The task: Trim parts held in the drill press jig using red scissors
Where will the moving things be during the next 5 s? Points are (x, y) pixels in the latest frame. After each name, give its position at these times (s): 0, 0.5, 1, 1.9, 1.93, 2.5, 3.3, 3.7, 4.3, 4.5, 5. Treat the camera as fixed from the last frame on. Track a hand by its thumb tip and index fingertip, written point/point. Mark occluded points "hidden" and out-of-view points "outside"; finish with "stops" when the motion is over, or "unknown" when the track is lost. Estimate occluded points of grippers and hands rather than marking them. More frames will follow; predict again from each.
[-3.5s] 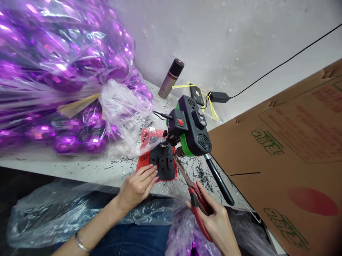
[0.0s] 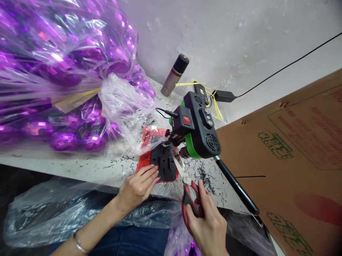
red-handled scissors: (189, 191) (185, 193) (184, 194) (182, 192) (182, 190) (186, 199) (189, 202) (186, 196) stops
right hand: (192, 203)/(201, 183) (188, 203)/(198, 187) (187, 205)/(198, 188) (185, 204)/(196, 187) (185, 204)/(196, 187) (187, 205)/(199, 189) (192, 215)/(201, 196) (189, 207)/(198, 190) stops

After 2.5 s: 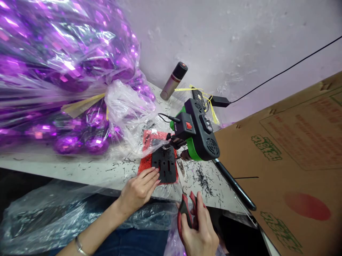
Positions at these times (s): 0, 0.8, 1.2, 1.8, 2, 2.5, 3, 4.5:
right hand: (187, 205)/(198, 189) (192, 214)/(200, 196) (189, 207)/(197, 190) stops

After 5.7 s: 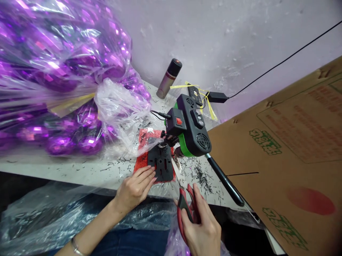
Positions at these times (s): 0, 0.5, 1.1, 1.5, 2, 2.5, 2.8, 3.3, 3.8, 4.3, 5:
red-handled scissors: (184, 192) (184, 192) (184, 192) (200, 198) (193, 190) (193, 193) (191, 196) (183, 196) stops
left hand: (153, 178)/(158, 174) (153, 178)/(157, 174) (153, 178)/(158, 174) (153, 178)/(158, 174) (153, 178)/(157, 175) (154, 175)/(158, 173) (168, 158)/(171, 156) (168, 158)/(171, 158) (169, 160)/(171, 158) (169, 160)/(171, 157) (168, 158)/(169, 156)
right hand: (188, 204)/(194, 185) (187, 204)/(194, 185) (186, 205)/(193, 186) (199, 208)/(210, 191) (197, 199)/(199, 178) (198, 204)/(199, 183) (195, 208)/(198, 188) (187, 205)/(190, 188) stops

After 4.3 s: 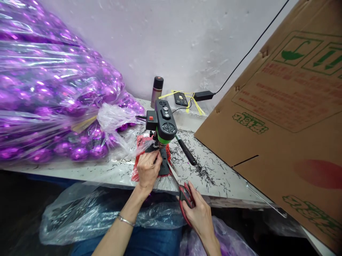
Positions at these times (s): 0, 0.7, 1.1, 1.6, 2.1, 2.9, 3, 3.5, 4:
red-handled scissors: (182, 189) (181, 188) (181, 188) (182, 189) (181, 188) (175, 190) (174, 189) (169, 188) (169, 190)
left hand: (159, 154)/(161, 152) (158, 153)/(161, 152) (157, 153)/(161, 154) (155, 154)/(158, 153) (151, 159)/(152, 157) (149, 161)/(150, 160) (149, 161)/(150, 161) (152, 165)/(156, 164) (153, 166)/(157, 166)
right hand: (186, 197)/(187, 180) (186, 197)/(187, 180) (187, 198)/(187, 180) (187, 198)/(187, 181) (184, 199)/(185, 180) (179, 202)/(180, 181) (177, 202)/(179, 181) (173, 201)/(172, 179) (168, 204)/(170, 181)

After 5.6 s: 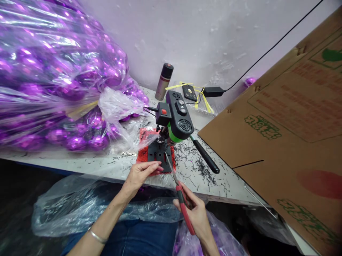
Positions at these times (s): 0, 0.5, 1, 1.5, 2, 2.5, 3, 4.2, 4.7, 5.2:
red-handled scissors: (179, 189) (183, 190) (191, 185) (189, 169) (187, 171) (186, 172) (184, 169) (180, 170) (188, 178) (181, 172)
left hand: (160, 164)/(162, 163) (144, 163)/(145, 165) (145, 164)/(147, 165) (156, 172)/(156, 164) stops
right hand: (173, 200)/(175, 182) (179, 202)/(183, 181) (186, 196)/(191, 174) (188, 179)/(191, 158) (186, 182)/(191, 162) (185, 181)/(190, 162) (182, 178)/(187, 160) (183, 183)/(188, 163) (183, 184)/(191, 165) (178, 186)/(187, 168)

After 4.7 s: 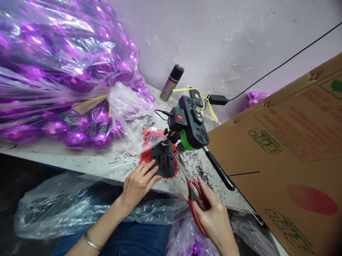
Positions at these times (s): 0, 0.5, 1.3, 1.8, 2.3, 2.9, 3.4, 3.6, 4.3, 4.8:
red-handled scissors: (191, 183) (183, 177) (185, 179) (190, 187) (184, 178) (188, 184) (186, 181) (190, 187) (190, 184) (188, 180)
right hand: (186, 190)/(194, 171) (181, 191)/(189, 173) (179, 192)/(188, 174) (182, 194)/(189, 177) (179, 194)/(187, 174) (180, 193)/(188, 175) (180, 193)/(186, 174) (182, 195)/(188, 176) (188, 196)/(194, 175) (187, 192)/(193, 171)

